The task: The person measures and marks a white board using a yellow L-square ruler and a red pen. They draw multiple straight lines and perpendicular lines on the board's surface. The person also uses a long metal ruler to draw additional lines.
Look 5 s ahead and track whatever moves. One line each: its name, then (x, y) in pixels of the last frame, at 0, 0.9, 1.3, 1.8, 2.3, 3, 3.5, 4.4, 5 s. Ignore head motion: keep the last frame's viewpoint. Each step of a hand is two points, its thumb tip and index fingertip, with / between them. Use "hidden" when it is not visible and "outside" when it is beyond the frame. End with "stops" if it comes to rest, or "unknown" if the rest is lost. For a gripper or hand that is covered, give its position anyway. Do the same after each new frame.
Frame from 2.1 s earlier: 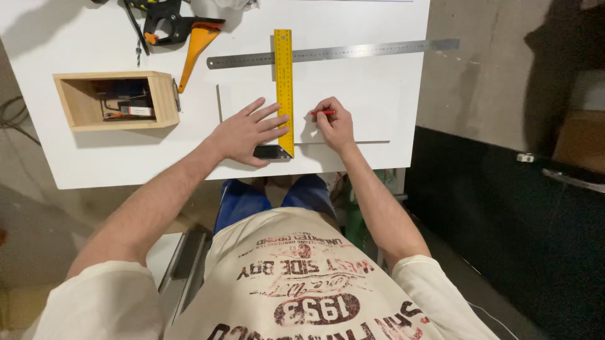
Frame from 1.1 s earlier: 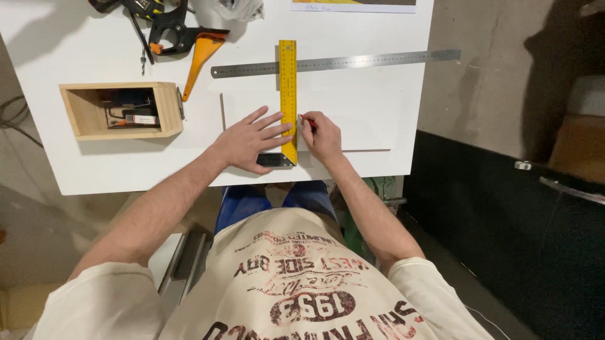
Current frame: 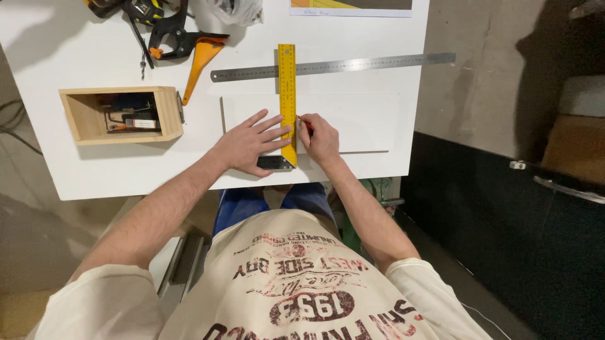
yellow L-square ruler with black handle: (287, 111) (288, 112) (287, 112) (287, 112) (274, 122) (224, 174) (224, 151) (396, 85) (345, 30)
red pen: (307, 125) (308, 131) (309, 133) (308, 158) (346, 168) (344, 133) (359, 139) (386, 151) hidden
left hand: (272, 171)/(293, 141) (271, 172)/(293, 142) (271, 172)/(294, 142) (271, 172)/(293, 142) (253, 182)/(260, 164) (247, 221)/(243, 211) (259, 214)/(251, 200) (267, 108)/(257, 96) (262, 94)/(255, 88)
right hand: (303, 123)/(301, 119) (302, 129)/(302, 124) (302, 130)/(301, 126) (302, 156)/(302, 153) (344, 166)/(341, 164) (352, 126)/(346, 129) (282, 206)/(274, 203) (369, 156)/(374, 131) (336, 107)/(344, 91)

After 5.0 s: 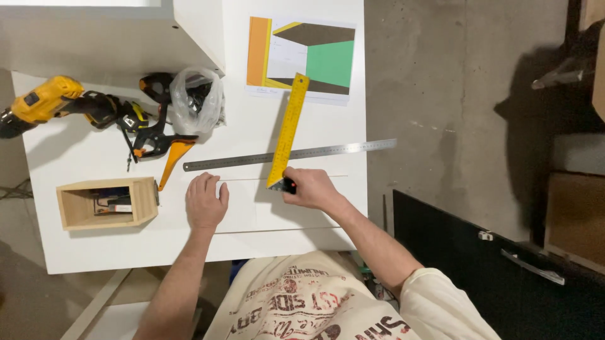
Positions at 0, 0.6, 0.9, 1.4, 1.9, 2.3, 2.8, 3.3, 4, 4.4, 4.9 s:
yellow L-square ruler with black handle: (287, 135) (279, 117) (308, 122) (304, 188) (227, 197) (230, 186) stops
red pen: hidden hidden hidden (284, 234) (304, 228) (298, 194) stops
left hand: (223, 184)/(217, 179) (223, 184)/(218, 178) (224, 184)/(219, 178) (261, 254)/(257, 223) (177, 206)/(176, 193) (185, 189)/(180, 177) (196, 192)/(174, 179) (199, 201)/(172, 187) (204, 210)/(189, 198) (217, 213)/(200, 201) (217, 214)/(199, 202)
right hand: (282, 196)/(290, 183) (278, 173)/(282, 161) (299, 179)/(302, 160) (264, 239)/(277, 226) (287, 218)/(301, 214) (282, 195)/(290, 188) (281, 194)/(284, 194) stops

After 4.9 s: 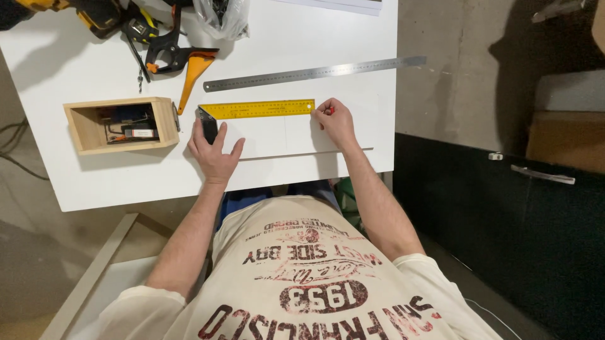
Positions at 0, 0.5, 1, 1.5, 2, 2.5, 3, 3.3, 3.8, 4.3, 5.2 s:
red pen: (329, 110) (340, 115) (341, 118) (343, 115) (334, 117) (337, 118) (338, 118) (338, 117) (338, 117) (339, 119) (329, 118)
left hand: (245, 138)/(224, 125) (246, 138)/(224, 124) (246, 137)/(225, 124) (247, 138)/(225, 124) (245, 137)/(226, 124) (246, 136)/(227, 123) (244, 136)/(224, 124) (231, 134)/(223, 123) (218, 135)/(222, 122) (226, 134)/(222, 122) (248, 137)/(222, 122)
right hand: (313, 114)/(317, 114) (326, 113)/(324, 110) (341, 110)/(329, 105) (335, 106)/(325, 114) (322, 120)/(323, 119) (326, 120)/(326, 118) (327, 118)/(327, 118) (331, 112)/(327, 118) (332, 109)/(322, 113) (343, 106)/(326, 116) (320, 120)/(320, 117)

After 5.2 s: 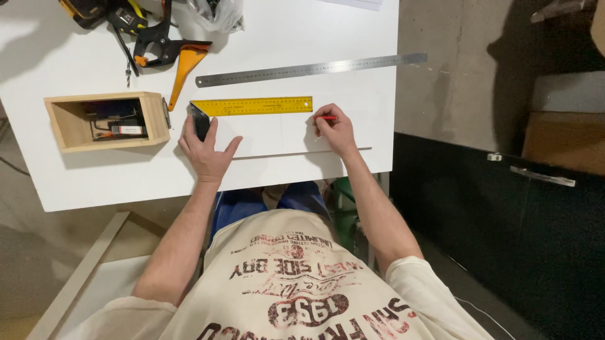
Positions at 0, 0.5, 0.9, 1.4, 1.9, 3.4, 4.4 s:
red pen: (326, 117) (313, 119) (312, 117) (300, 126) (303, 129) (294, 126) (317, 122)
right hand: (317, 119)/(317, 116) (305, 118)/(304, 116) (304, 115)/(303, 113) (294, 123)/(293, 121) (297, 124)/(298, 123) (291, 122)/(292, 121) (311, 118)/(309, 114)

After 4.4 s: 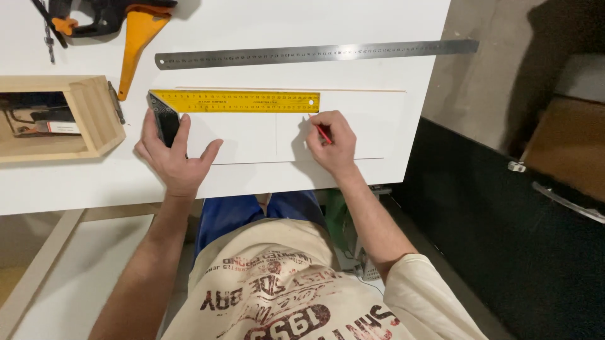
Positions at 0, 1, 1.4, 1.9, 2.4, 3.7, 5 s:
red pen: (322, 132) (321, 127) (324, 126) (322, 120) (319, 122) (319, 123) (360, 104)
left hand: (222, 140)/(188, 118) (216, 138)/(188, 118) (216, 136)/(189, 116) (212, 133)/(188, 117) (214, 139)/(189, 118) (213, 135)/(190, 117) (180, 137)/(143, 114)
right hand: (315, 124)/(313, 122) (313, 122)/(313, 119) (314, 122)/(312, 118) (313, 119)/(313, 116) (313, 118)/(312, 118) (313, 117)/(312, 117) (348, 98)/(350, 97)

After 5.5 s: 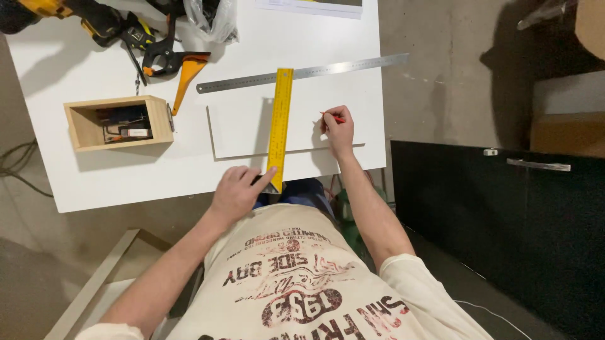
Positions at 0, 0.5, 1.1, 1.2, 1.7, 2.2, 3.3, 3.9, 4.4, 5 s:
yellow L-square ruler with black handle: (280, 134) (286, 127) (280, 113) stops
red pen: (334, 118) (322, 119) (308, 121) (308, 121) (303, 122) (303, 121) (302, 130) (300, 115) (304, 145) (304, 144)
left hand: (258, 182)/(274, 172) (272, 180)/(285, 154) (277, 170)/(288, 134) stops
right hand: (326, 117)/(328, 115) (314, 119)/(315, 116) (301, 121)/(302, 117) (300, 121)/(300, 117) (297, 119)/(297, 116) (296, 118)/(297, 115) (295, 127)/(297, 124) (293, 113)/(296, 110) (296, 147)/(300, 143) (296, 144)/(300, 141)

